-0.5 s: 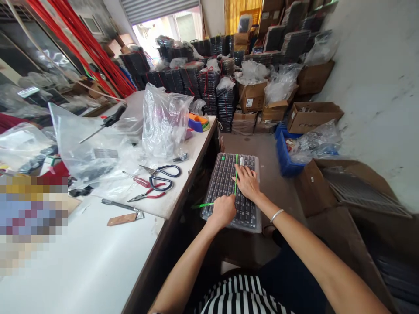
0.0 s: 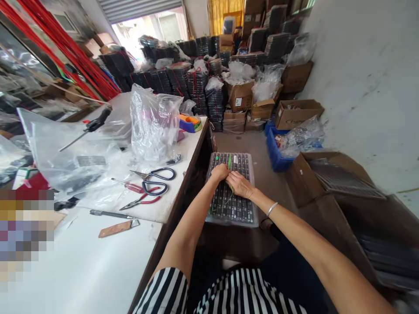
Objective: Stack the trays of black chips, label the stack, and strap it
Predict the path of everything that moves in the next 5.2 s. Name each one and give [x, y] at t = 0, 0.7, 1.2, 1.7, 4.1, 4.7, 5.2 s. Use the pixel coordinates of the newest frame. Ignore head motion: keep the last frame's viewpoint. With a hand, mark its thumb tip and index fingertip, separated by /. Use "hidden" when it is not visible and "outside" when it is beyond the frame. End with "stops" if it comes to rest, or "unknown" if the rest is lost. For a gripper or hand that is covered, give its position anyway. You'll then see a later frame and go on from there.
green plastic strap: [229, 167] [230, 170] [230, 169] [229, 170] [248, 198] [250, 201] [242, 197]
left hand: [231, 171]/[227, 169] [230, 186]/[231, 186] [230, 188]/[227, 184] [231, 186]/[229, 185] [235, 181]/[236, 181] [260, 219]/[268, 215] [259, 230]/[265, 213]
right hand: [224, 182]/[226, 180] [257, 181]/[255, 180] [264, 166]/[262, 177] [264, 153]/[267, 160] [247, 229]/[245, 230] [269, 243]/[258, 237] [265, 221]/[264, 229]

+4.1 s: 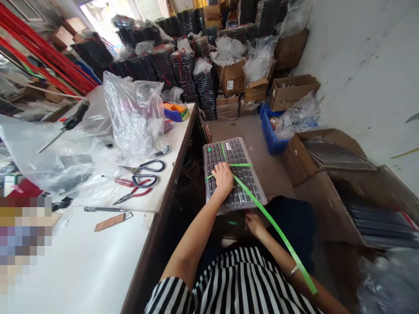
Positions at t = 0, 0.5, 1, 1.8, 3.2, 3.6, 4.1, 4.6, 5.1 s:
green plastic strap: [241, 183] [237, 185] [229, 182] [231, 184] [227, 182] [234, 188] [236, 185] [240, 184] [245, 187]
left hand: [226, 168]/[228, 168] [247, 201]/[255, 196] [246, 211]/[251, 194] [233, 196]/[238, 196] [235, 194]/[235, 202] [227, 179]/[233, 175] [220, 171]/[219, 164] [235, 167]/[233, 164] [238, 168]/[235, 161]
right hand: [241, 212]/[240, 213] [258, 222]/[247, 218] [251, 202]/[252, 210] [266, 216]/[261, 219] [246, 191]/[248, 195] [248, 210]/[247, 221] [255, 206]/[253, 217] [266, 204]/[261, 208] [256, 239]/[246, 238]

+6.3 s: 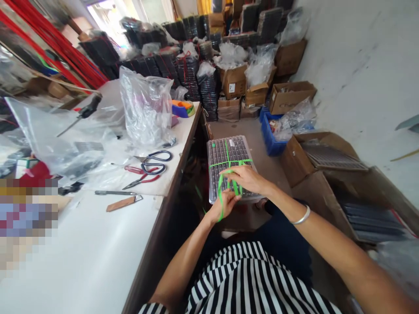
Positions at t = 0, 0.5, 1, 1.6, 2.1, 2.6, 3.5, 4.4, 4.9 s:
green plastic strap: [228, 172] [230, 176] [234, 179] [229, 174] [233, 175] [232, 174] stops
left hand: [241, 197]/[239, 204] [242, 193]/[245, 200] [249, 193]/[249, 202] [239, 197]/[244, 203] [239, 198]/[244, 205] [232, 179]/[234, 187] [240, 194]/[238, 194] [235, 194]/[242, 194] [233, 192]/[239, 192]
right hand: [226, 174]/[224, 174] [240, 211]/[235, 218] [232, 250]/[215, 238] [242, 205]/[240, 209] [246, 208]/[240, 209] [248, 216]/[243, 215] [255, 206]/[251, 203] [245, 192]/[243, 194] [236, 200]/[234, 201]

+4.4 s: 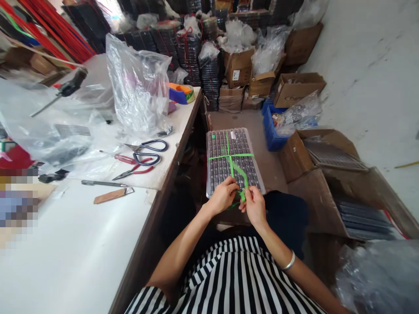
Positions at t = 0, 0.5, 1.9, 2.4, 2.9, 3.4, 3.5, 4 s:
left hand: [233, 190]/[241, 191] [231, 188]/[238, 188] [233, 192]/[230, 197] [243, 188]/[243, 191] [237, 187]/[237, 174] [235, 194]/[243, 195] [232, 193]/[239, 193] [234, 192]/[233, 193]
right hand: [244, 189]/[242, 191] [234, 197]/[233, 198] [249, 194]/[253, 208] [255, 183]/[251, 181] [241, 191]/[238, 192] [241, 195]/[241, 199] [243, 193]/[240, 197] [240, 183]/[239, 189]

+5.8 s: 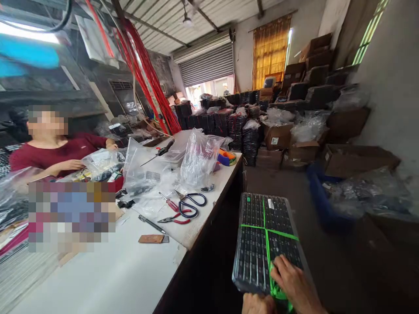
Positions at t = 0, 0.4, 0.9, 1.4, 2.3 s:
green plastic strap: [268, 249] [270, 267] [273, 290] [271, 255] [271, 254]
black-handled scissors: [188, 202] [188, 202] [187, 206] outside outside
left hand: [278, 313]/outside outside outside outside/[287, 308] outside/[272, 303]
right hand: [276, 264]/[273, 269] [272, 271]/[262, 259] [179, 207]/[183, 200] outside/[310, 281] outside

